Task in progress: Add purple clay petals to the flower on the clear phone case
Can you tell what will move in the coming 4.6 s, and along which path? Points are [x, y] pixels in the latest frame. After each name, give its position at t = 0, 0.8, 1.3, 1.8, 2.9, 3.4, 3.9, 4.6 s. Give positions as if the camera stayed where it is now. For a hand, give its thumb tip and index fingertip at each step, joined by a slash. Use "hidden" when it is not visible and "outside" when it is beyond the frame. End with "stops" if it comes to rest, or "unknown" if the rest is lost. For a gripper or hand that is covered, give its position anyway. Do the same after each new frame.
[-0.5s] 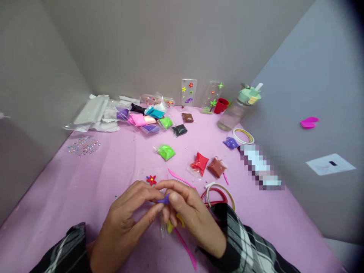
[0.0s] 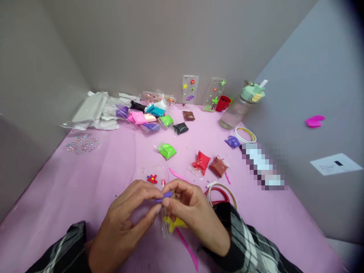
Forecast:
purple clay lump: [166, 196] [168, 200] [176, 189] [176, 189] [162, 202] [169, 197] [161, 204] [171, 195]
purple clay petal: hidden [150, 191] [149, 193] [144, 185] [156, 201] [153, 197] [155, 204] [152, 196]
left hand: [157, 203]/[165, 202] [149, 193]/[153, 191] [147, 193]/[155, 192] [143, 186]/[146, 178] [151, 201]/[158, 201] [149, 198]/[157, 197] [154, 204]/[159, 206] [148, 195]/[156, 194]
right hand: [157, 201]/[161, 198] [165, 204]/[159, 200] [167, 192]/[166, 195] [167, 190]/[166, 194] [162, 205]/[164, 206] [171, 191]/[166, 199] [162, 208]/[166, 206] [174, 189]/[169, 187]

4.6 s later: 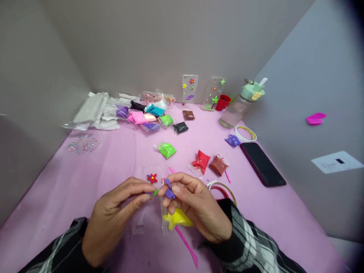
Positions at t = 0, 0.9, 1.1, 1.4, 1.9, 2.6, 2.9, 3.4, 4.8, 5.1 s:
purple clay petal: [151, 194] [141, 187] [143, 186] [144, 185] [139, 185] [136, 181] [138, 183] [135, 183] [139, 179] [144, 178]
left hand: [148, 194]/[156, 192] [141, 189]/[146, 181] [142, 190]/[151, 191] [143, 187]/[150, 184] [137, 182]/[140, 184] [132, 179]/[139, 180] [140, 185]/[139, 179] [133, 180]/[136, 184] [136, 179]/[136, 183] [143, 176]/[141, 181]

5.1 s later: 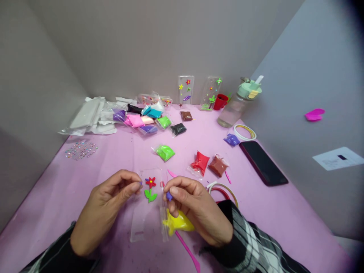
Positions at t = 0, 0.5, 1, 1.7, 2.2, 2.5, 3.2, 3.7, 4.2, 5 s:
purple clay lump: [169, 196] [171, 192] [171, 186] stops
purple clay petal: [141, 183] [154, 166] [153, 169] [151, 164] [153, 169] [154, 172] [154, 177] stops
left hand: [140, 181]/[138, 186] [153, 164]/[152, 169] [154, 168]/[153, 171] [153, 166]/[154, 166] [154, 167]/[156, 170] [154, 168]/[154, 172] [154, 171]/[155, 176] [155, 172]/[158, 176] [154, 171]/[153, 175] [155, 173]/[154, 172]
right hand: [170, 188]/[165, 193] [171, 184]/[166, 189] [171, 177]/[167, 184] stops

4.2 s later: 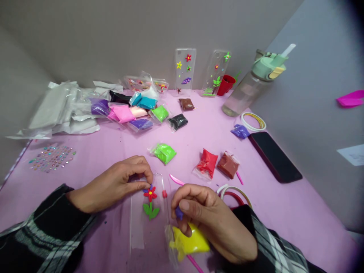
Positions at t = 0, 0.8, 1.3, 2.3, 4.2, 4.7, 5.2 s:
purple clay lump: [179, 213] [180, 212] [179, 206] [162, 250] hidden hidden [124, 221]
left hand: [152, 181]/[151, 187] [153, 185]/[152, 182] [144, 164]/[144, 165] [162, 252]/[171, 249] unknown
right hand: [178, 202]/[173, 208] [178, 202]/[173, 208] [179, 197]/[173, 200] [162, 266]/[167, 235] [151, 192]/[143, 194] [149, 189]/[141, 191] [151, 186]/[143, 187]

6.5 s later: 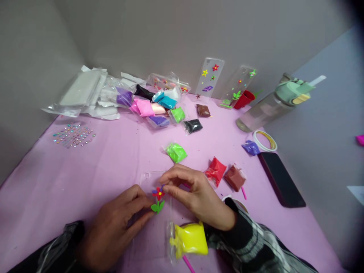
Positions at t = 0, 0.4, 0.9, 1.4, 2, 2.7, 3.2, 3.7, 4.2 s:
purple clay petal: [163, 190] [162, 188] [161, 186] [161, 185] [160, 184] [159, 183] [158, 183] [158, 185] hidden
left hand: [151, 211]/[159, 210] [151, 211]/[154, 210] [151, 211]/[145, 207] [147, 203]/[157, 201] [147, 201]/[161, 187] [147, 201]/[158, 188] [147, 202]/[159, 189] [148, 200]/[155, 191] [149, 199]/[156, 185]
right hand: [162, 186]/[159, 186] [162, 186]/[159, 186] [162, 185]/[158, 185] [163, 183]/[158, 185] [163, 183]/[155, 184] [159, 186]/[156, 189] [161, 186]/[153, 184] [161, 186]/[155, 188] [160, 191]/[151, 192]

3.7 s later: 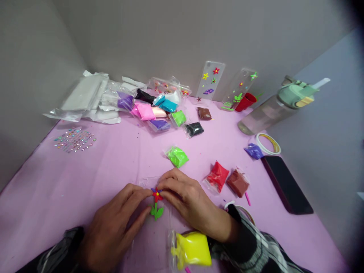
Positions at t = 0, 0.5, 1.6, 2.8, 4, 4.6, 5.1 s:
left hand: [149, 207]/[155, 198] [149, 206]/[157, 191] [149, 207]/[155, 195] [148, 208]/[159, 197] [148, 207]/[159, 196] [148, 204]/[145, 204] [139, 205]/[140, 206]
right hand: [161, 193]/[155, 194] [161, 198]/[152, 199] [161, 193]/[157, 193] [160, 194]/[157, 195] [161, 200]/[157, 194] [230, 179]/[224, 201] outside

